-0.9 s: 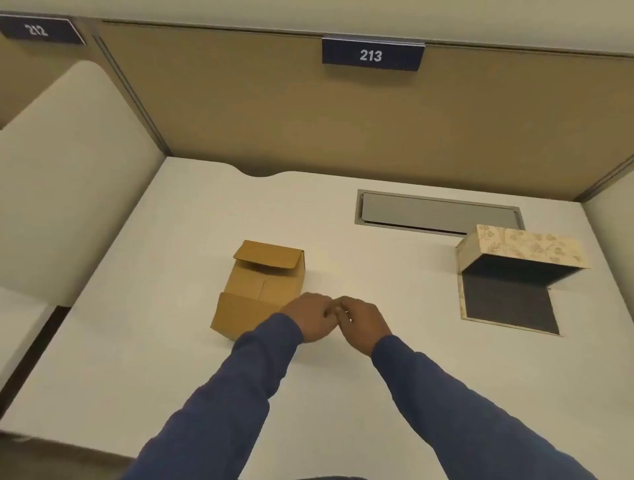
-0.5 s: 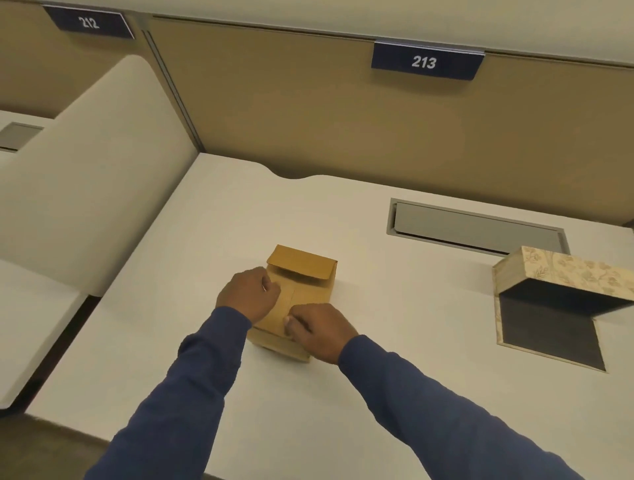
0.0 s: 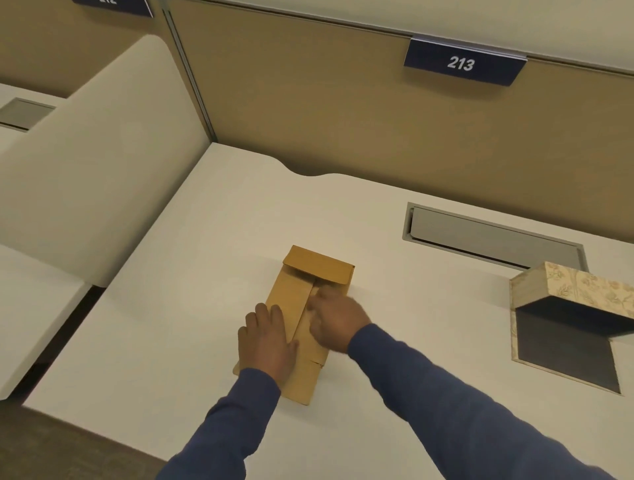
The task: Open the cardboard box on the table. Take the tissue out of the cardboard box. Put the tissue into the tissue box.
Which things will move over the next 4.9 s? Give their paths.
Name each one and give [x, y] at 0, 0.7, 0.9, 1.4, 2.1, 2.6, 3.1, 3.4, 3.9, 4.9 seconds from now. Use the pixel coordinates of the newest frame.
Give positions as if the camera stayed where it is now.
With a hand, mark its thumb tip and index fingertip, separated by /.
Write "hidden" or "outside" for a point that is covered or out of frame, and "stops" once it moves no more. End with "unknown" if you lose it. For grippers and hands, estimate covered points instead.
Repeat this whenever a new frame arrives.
brown cardboard box: [300, 325] [295, 317] [297, 316] [304, 312] [304, 312] [304, 314] [296, 302] stops
stack of white tissues: hidden [304, 308] [304, 308] [304, 308] [317, 307] [319, 309] [321, 289] [440, 341] [628, 412] [567, 408]
left hand: [296, 335]/[276, 314] [283, 329]/[255, 294] [299, 353]/[254, 294] [299, 369]/[252, 299] [325, 319]/[299, 319] [334, 313]/[309, 311] [312, 280]/[307, 274] [410, 331]/[392, 312] [511, 351]/[490, 343] [472, 401]/[476, 364]
right hand: [314, 316]/[312, 309] [298, 309]/[310, 294] [316, 313]/[336, 287] [345, 344]/[337, 267] [342, 345]/[337, 265] [342, 345]/[337, 262] [367, 264]/[384, 245] [475, 264]/[417, 272] [594, 373]/[565, 363] [544, 444]/[540, 394]

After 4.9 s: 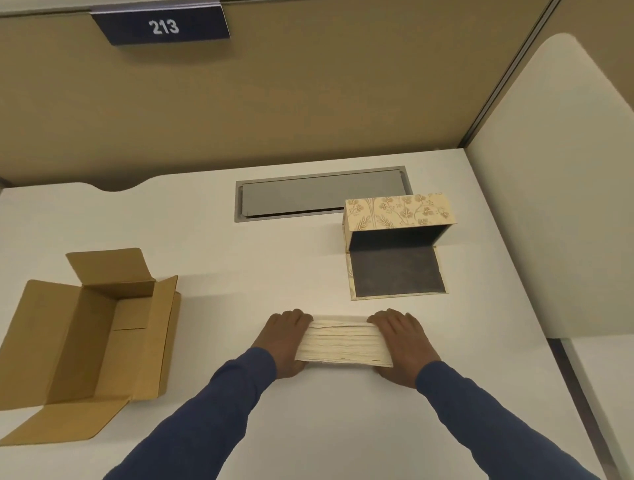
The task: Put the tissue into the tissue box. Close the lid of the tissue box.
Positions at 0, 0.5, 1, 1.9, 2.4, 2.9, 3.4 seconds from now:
stack of white tissues: [343, 341] [366, 311] [399, 260] [399, 261] [392, 271] hidden hidden
floral patterned tissue box: [396, 238] [396, 238] [396, 238] [400, 226] [410, 243] [407, 257] [407, 265]
left hand: [307, 358]/[310, 320] [332, 306]/[322, 294] [369, 255]/[360, 261] [364, 212]/[350, 184] [360, 241]/[366, 224] [360, 281]/[368, 271] [355, 300]/[349, 282]
right hand: [375, 369]/[370, 324] [403, 316]/[404, 296] [433, 253]/[438, 259] [401, 291]/[400, 270] [395, 295]/[395, 265] [420, 292]/[428, 268] [401, 311]/[407, 285]

